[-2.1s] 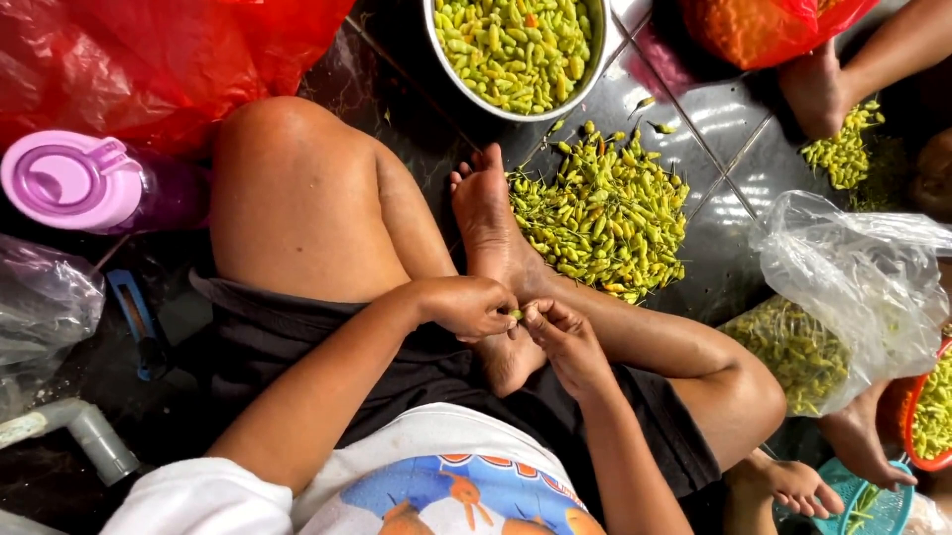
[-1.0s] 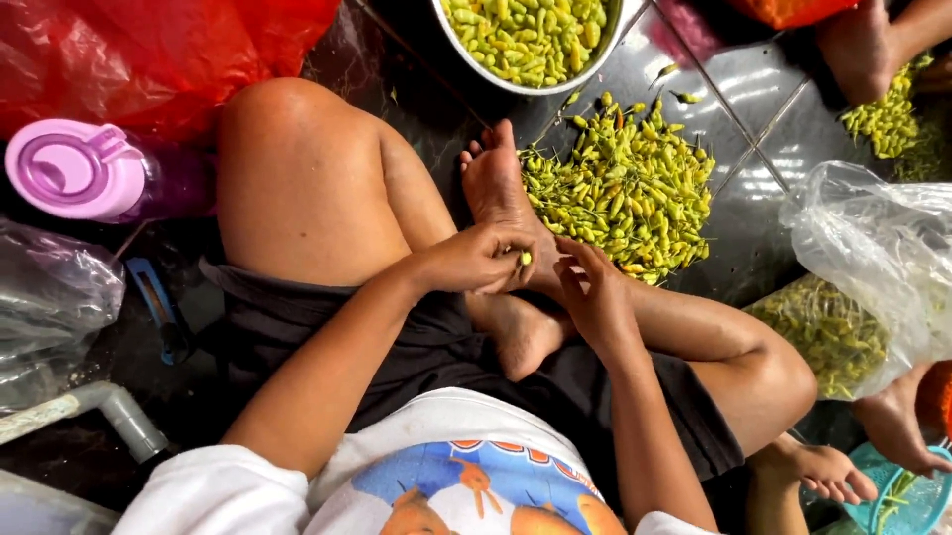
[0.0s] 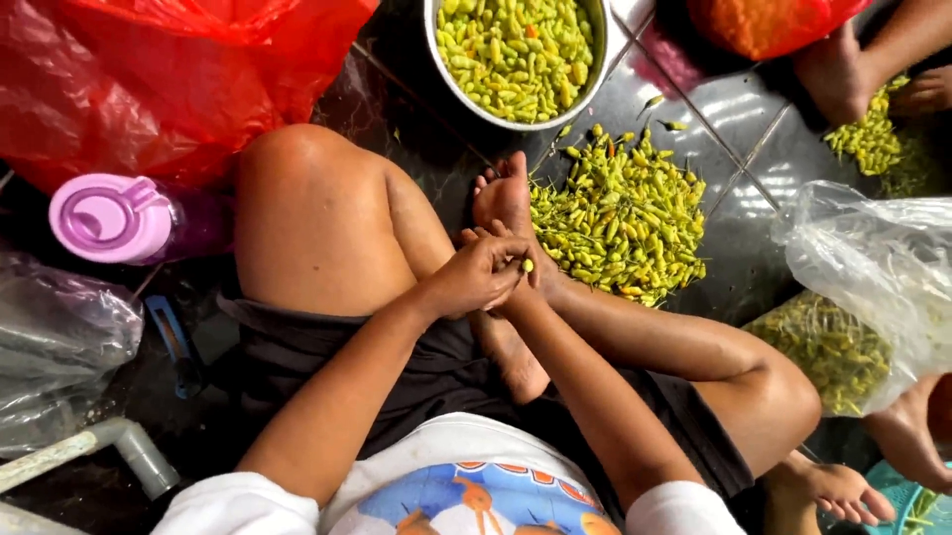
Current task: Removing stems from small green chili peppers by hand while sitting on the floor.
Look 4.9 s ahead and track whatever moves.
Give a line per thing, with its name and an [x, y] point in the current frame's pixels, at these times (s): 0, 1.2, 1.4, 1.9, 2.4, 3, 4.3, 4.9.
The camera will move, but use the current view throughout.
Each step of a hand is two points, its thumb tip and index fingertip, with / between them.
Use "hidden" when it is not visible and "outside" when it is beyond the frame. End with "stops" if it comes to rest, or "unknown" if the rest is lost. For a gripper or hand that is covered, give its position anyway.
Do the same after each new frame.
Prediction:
small green chili peppers: [528, 266] [520, 297] [524, 294] hidden hidden hidden hidden hidden
small green chili peppers: hidden hidden hidden hidden hidden hidden [529, 285] [526, 305]
left hand: [521, 267]/[537, 277] [520, 306]/[508, 311] [525, 300]/[523, 309] [521, 296]/[544, 274] [521, 275]/[545, 247] [523, 281]/[546, 260] [518, 290]/[523, 277] [520, 311]/[517, 313]
right hand: [508, 167]/[486, 162] [528, 289]/[527, 288] [574, 246]/[595, 207] [547, 250]/[517, 255] [617, 141]/[630, 106] [633, 231]/[637, 211] [537, 291]/[540, 291] [586, 244]/[583, 228]

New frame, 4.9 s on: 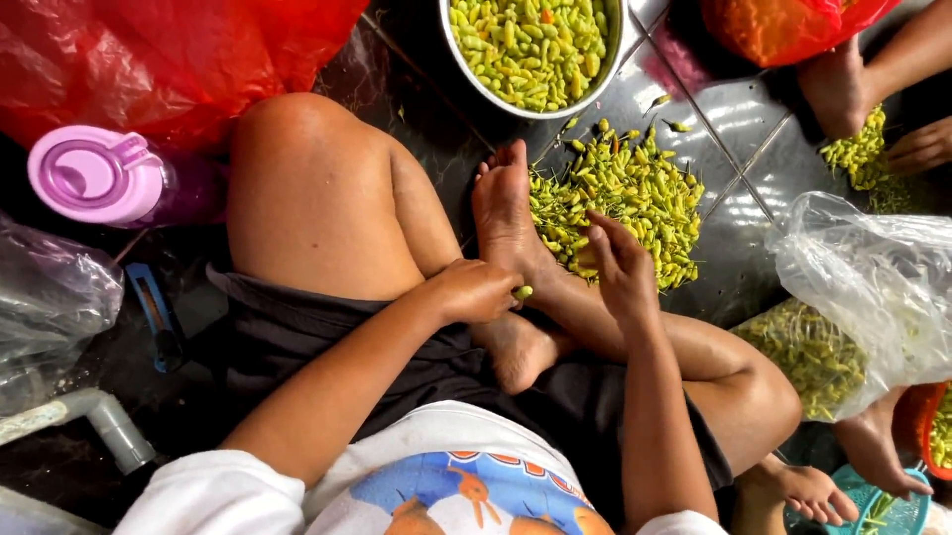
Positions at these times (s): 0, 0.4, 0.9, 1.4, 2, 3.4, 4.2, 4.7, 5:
left hand: [516, 298]/[512, 300] [513, 298]/[497, 304] [507, 302]/[488, 315] [505, 303]/[482, 324] [492, 308]/[485, 330] [503, 278]/[513, 260] [507, 271]/[515, 265] [509, 272]/[512, 264] [504, 278]/[509, 265]
right hand: [588, 234]/[584, 218] [545, 280]/[550, 264] [511, 300]/[523, 283] [510, 293]/[511, 293] [525, 279]/[524, 277] [599, 174]/[606, 162] [644, 240]/[643, 231] [523, 276]/[531, 235] [520, 276]/[517, 268]

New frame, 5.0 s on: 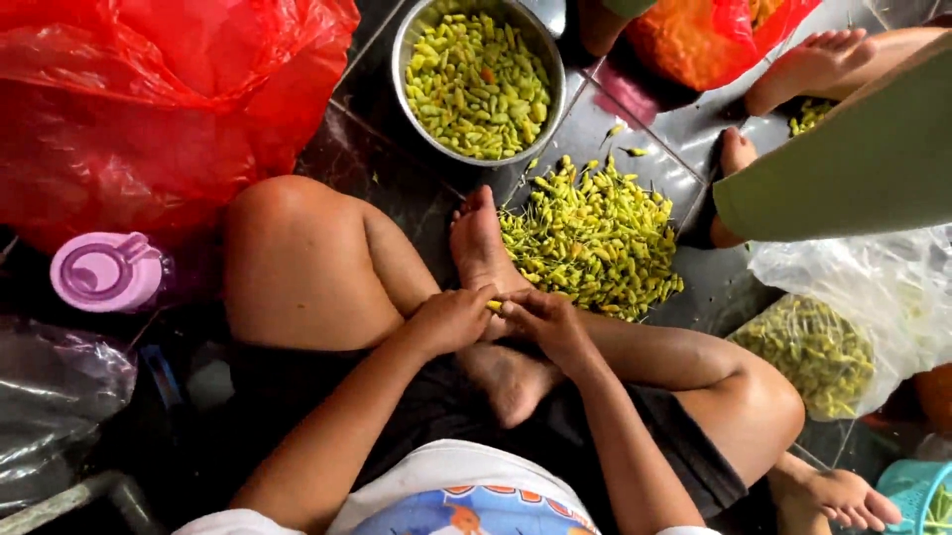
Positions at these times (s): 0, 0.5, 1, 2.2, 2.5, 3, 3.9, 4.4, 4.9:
small green chili peppers: [494, 306] [499, 329] [499, 330] [499, 322] stops
left hand: [486, 313]/[491, 300] [489, 338]/[487, 330] [492, 334]/[492, 339] [501, 329]/[505, 315] [501, 327]/[492, 319] [493, 326]/[486, 322] [499, 332]/[511, 327] [494, 328]/[500, 332] [503, 328]/[500, 335]
right hand: [499, 309]/[497, 302] [498, 325]/[501, 327] [507, 328]/[506, 329] [654, 168]/[639, 136] [628, 159]/[615, 129] [595, 207]/[571, 195] [528, 318]/[529, 305] [504, 317]/[511, 308] [529, 301]/[522, 298]

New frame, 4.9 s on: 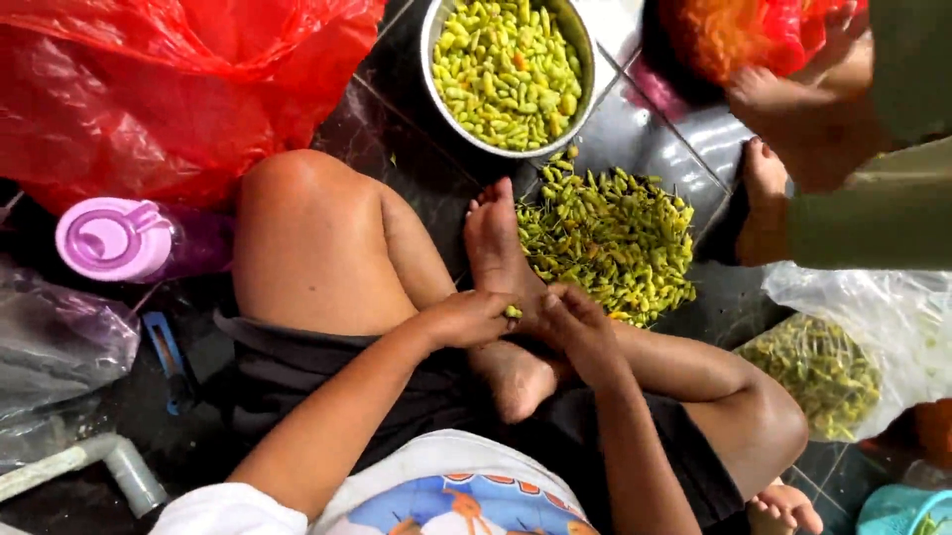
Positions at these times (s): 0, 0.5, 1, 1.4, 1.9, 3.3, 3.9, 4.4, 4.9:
left hand: [514, 320]/[510, 326] [508, 304]/[524, 279] [502, 281]/[515, 222] [506, 285]/[516, 237] [507, 288]/[525, 260] [515, 305]/[514, 292] [513, 293]/[516, 287] [513, 292]/[518, 284] [508, 308]/[511, 285]
right hand: [542, 296]/[535, 291] [529, 256]/[502, 255] [617, 154]/[586, 140] [614, 179]/[639, 167] [599, 224]/[600, 210] [514, 299]/[516, 297] [584, 248]/[603, 241] [579, 272]/[581, 276] [520, 295]/[522, 294]

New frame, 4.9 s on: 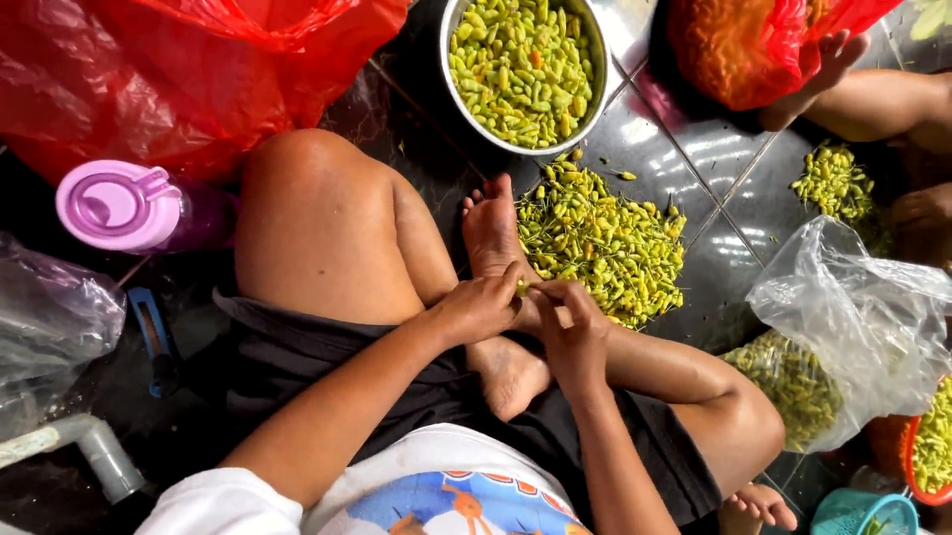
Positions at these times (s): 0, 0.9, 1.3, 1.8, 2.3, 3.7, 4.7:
small green chili peppers: hidden hidden hidden hidden hidden [556, 294] [515, 305]
left hand: [513, 303]/[517, 280] [517, 302]/[523, 272] [515, 307]/[540, 254] [513, 271]/[537, 226] [517, 276]/[537, 265] [515, 297]/[531, 289] [508, 315]/[508, 310]
right hand: [531, 290]/[533, 289] [534, 245]/[511, 233] [569, 226]/[540, 225] [544, 179]/[569, 155] [575, 214]/[574, 206] [571, 283]/[557, 284] [509, 307]/[510, 299]

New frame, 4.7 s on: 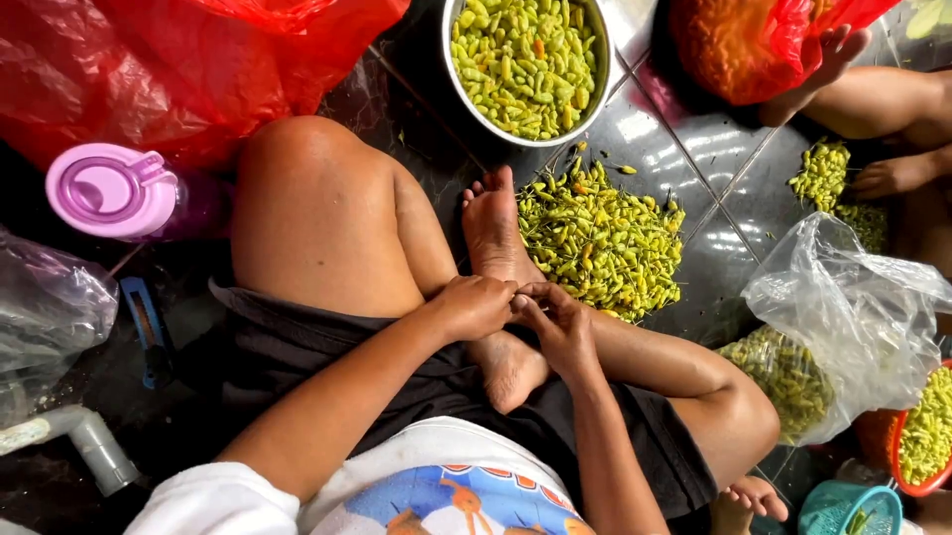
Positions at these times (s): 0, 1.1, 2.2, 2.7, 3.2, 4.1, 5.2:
small green chili peppers: [516, 297] [516, 294] [518, 299] [516, 306] [506, 306] stops
left hand: [510, 307]/[509, 302] [508, 308]/[505, 300] [517, 307]/[510, 301] [509, 315]/[503, 314] [484, 331]/[488, 321] [499, 322]/[494, 337] [500, 321]/[493, 318]
right hand: [511, 299]/[512, 291] [519, 296]/[527, 284] [592, 227]/[593, 220] [538, 311]/[552, 277] [500, 322]/[497, 319] [564, 213]/[562, 196] [620, 270]/[622, 260]

